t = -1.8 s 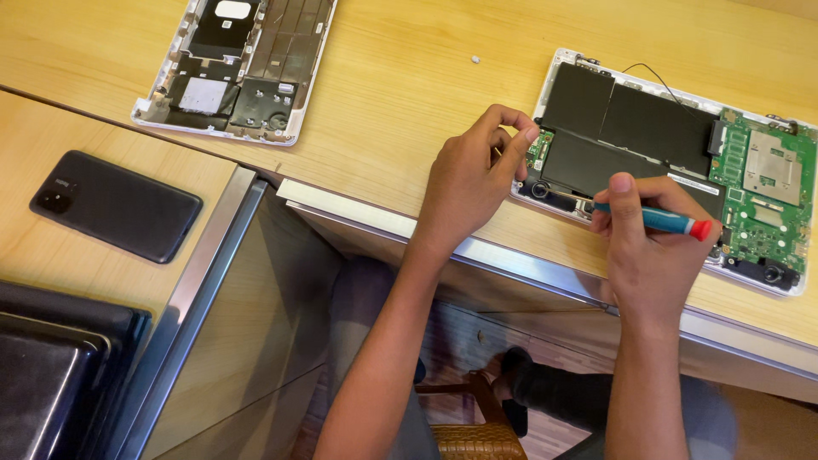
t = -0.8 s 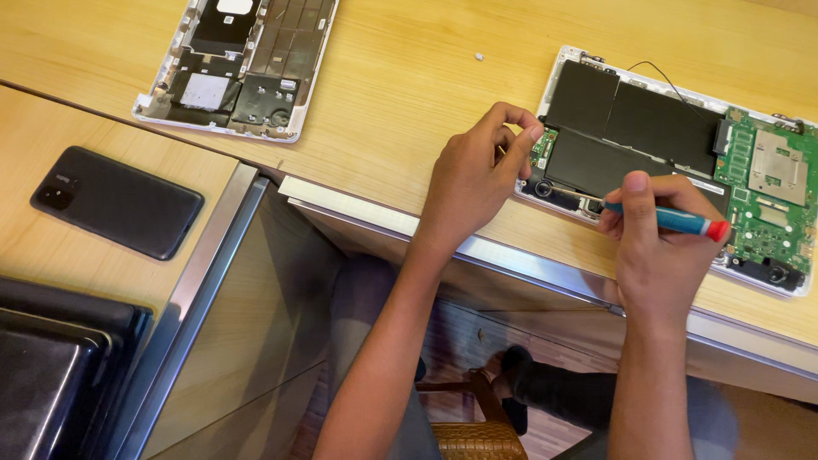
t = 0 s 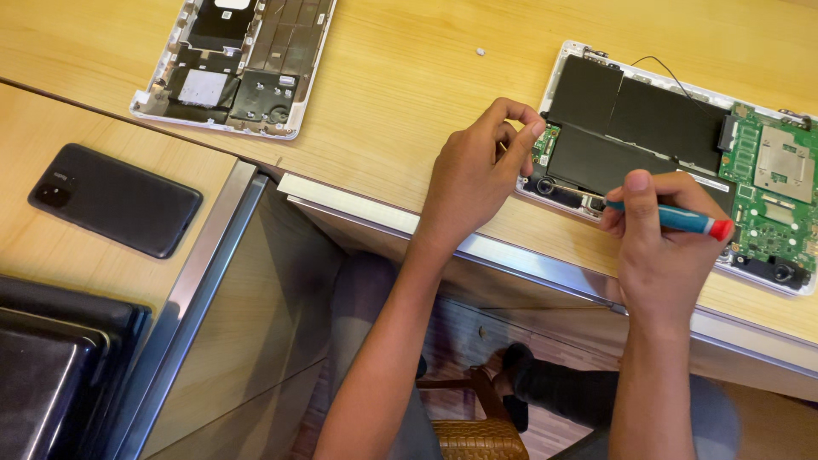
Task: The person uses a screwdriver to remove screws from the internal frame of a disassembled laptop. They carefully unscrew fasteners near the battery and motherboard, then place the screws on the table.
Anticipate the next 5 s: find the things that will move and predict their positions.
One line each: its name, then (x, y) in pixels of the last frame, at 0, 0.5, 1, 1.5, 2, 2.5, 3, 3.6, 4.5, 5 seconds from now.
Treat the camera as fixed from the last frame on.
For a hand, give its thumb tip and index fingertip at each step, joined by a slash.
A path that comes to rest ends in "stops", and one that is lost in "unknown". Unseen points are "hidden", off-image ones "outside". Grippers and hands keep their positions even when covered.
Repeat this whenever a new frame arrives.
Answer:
teal screwdriver with red cap: (636, 211) (637, 211) (636, 209) (648, 208) (630, 194) (626, 194) (625, 194) (627, 197) (644, 180) (656, 180)
left hand: (539, 125)/(534, 138) (541, 125)/(537, 138) (540, 124)/(536, 138) (539, 123)/(536, 136) (550, 131)/(552, 143) (549, 128)/(547, 142) (555, 131)/(551, 146) (555, 130)/(546, 148) (556, 133)/(552, 151) (555, 125)/(553, 146)
right hand: (636, 168)/(618, 199) (638, 166)/(620, 198) (632, 168)/(618, 200) (653, 166)/(637, 197) (606, 177)/(625, 177) (598, 180)/(621, 180) (596, 182)/(619, 179) (597, 185)/(618, 182) (660, 169)/(661, 180) (689, 182)/(673, 183)

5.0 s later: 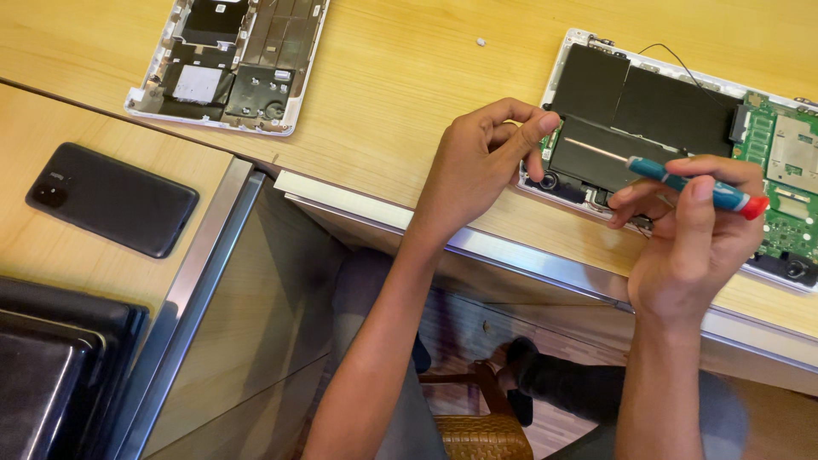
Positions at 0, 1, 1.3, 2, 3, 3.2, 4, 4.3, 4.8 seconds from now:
teal screwdriver with red cap: (662, 174) (641, 170) (639, 174) (642, 166) (630, 156) (641, 171) (622, 183) stops
left hand: (557, 118)/(555, 140) (550, 115)/(549, 137) (552, 116)/(553, 133) (557, 122)/(564, 149) (523, 92)/(551, 100) (486, 78)/(518, 92) (502, 89)/(528, 101) stops
right hand: (697, 176)/(680, 178) (646, 184)/(643, 163) (626, 172)/(638, 162) (631, 153)/(640, 155) (628, 144)/(636, 149) (643, 150)/(646, 160) (622, 160)/(628, 177) stops

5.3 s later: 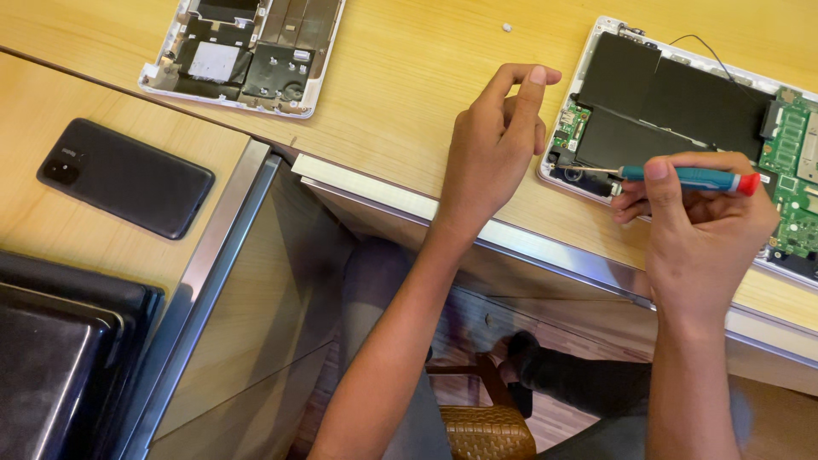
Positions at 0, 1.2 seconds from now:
right hand: (652, 151)/(660, 169) (640, 146)/(647, 158)

